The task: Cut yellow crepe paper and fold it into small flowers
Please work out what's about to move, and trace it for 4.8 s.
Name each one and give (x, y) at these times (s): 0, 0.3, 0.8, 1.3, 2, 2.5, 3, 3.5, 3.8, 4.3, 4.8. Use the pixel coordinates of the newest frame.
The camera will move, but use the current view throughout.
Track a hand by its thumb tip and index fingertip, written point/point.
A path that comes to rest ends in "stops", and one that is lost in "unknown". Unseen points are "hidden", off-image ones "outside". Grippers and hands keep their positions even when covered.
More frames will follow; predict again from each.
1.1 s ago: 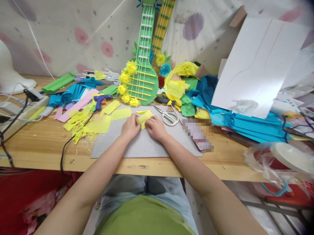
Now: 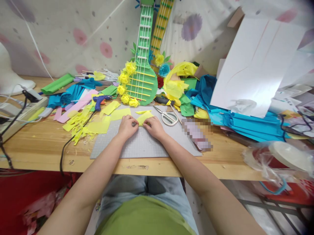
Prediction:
left hand: (137, 125)/(138, 124) (137, 125)/(138, 125) (137, 124)/(138, 125) (141, 124)/(138, 124) (143, 125)/(141, 124) (133, 123)/(138, 117) (136, 123)/(139, 122) (143, 125)/(142, 127) (143, 125)/(142, 125) (141, 124)/(141, 120) (140, 123)/(140, 118)
right hand: (144, 125)/(144, 125) (144, 124)/(145, 126) (145, 124)/(146, 126) (145, 124)/(146, 125) (148, 124)/(146, 122) (149, 123)/(145, 122) (150, 126)/(145, 123) (146, 128)/(144, 125) (145, 126)/(144, 125) stops

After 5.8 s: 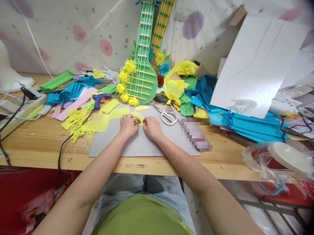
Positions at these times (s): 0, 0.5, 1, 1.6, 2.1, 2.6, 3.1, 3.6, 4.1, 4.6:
left hand: (136, 123)/(140, 123) (130, 122)/(133, 119) (137, 122)/(136, 120) (134, 125)/(138, 114) (135, 121)/(138, 113) (138, 123)/(139, 122) (139, 124)/(139, 125) stops
right hand: (145, 123)/(143, 122) (150, 124)/(145, 119) (146, 124)/(142, 121) (140, 122)/(139, 121) (145, 121)/(141, 115) (146, 124)/(144, 122) (146, 124)/(146, 125) stops

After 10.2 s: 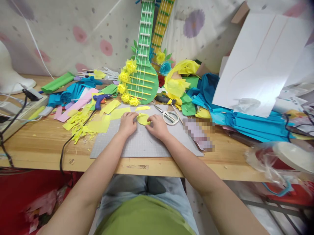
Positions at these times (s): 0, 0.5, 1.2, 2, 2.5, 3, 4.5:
left hand: (133, 123)/(139, 116) (135, 123)/(140, 117) (139, 124)/(139, 122) (139, 122)/(138, 119) (138, 122)/(139, 118) (141, 123)/(142, 123) (138, 116)/(138, 114)
right hand: (147, 125)/(147, 122) (149, 122)/(146, 121) (152, 124)/(149, 120) (151, 121)/(150, 117) (149, 121)/(150, 118) (148, 122)/(149, 120) (152, 122)/(150, 119)

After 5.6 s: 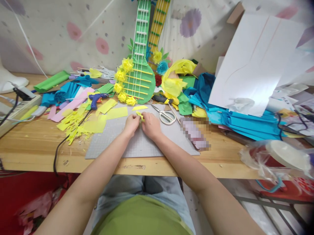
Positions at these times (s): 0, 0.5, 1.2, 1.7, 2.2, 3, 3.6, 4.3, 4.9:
left hand: (140, 118)/(139, 119) (133, 120)/(136, 117) (135, 123)/(138, 120) (137, 122)/(135, 119) (136, 120)/(134, 115) (136, 120)/(136, 119) (139, 121)/(139, 121) (129, 118)/(131, 115) (139, 120)/(138, 119)
right hand: (145, 121)/(141, 116) (149, 120)/(146, 116) (149, 123)/(148, 117) (149, 122)/(148, 118) (147, 120)/(148, 115) (147, 120)/(147, 118) stops

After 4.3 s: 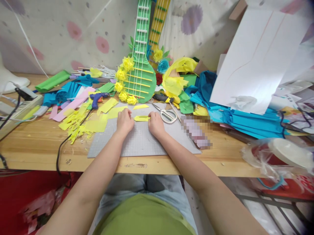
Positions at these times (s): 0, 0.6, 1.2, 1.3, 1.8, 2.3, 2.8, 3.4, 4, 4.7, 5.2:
yellow crepe paper piece: (141, 118) (144, 118) (146, 119) (144, 120) (144, 120) (145, 120) (145, 118) (146, 119) (146, 119) (149, 117) (149, 119)
left hand: (130, 117)/(133, 114) (140, 119)/(139, 118) (138, 120)/(141, 120) (138, 121)/(141, 121) (140, 121)/(140, 121) (142, 122)/(143, 119) (147, 119)/(144, 117) (148, 121)/(147, 120) (148, 123)/(146, 122) (149, 122)/(144, 117) (149, 124)/(143, 119)
right hand: (151, 119)/(148, 117) (151, 120)/(149, 117) (149, 120)/(147, 116) (150, 120)/(147, 118) (148, 119)/(148, 119) (148, 121)/(146, 116) (147, 116)/(151, 112) (147, 115)/(152, 112) (148, 115)/(153, 112) (147, 116)/(153, 110) (153, 110)/(157, 108)

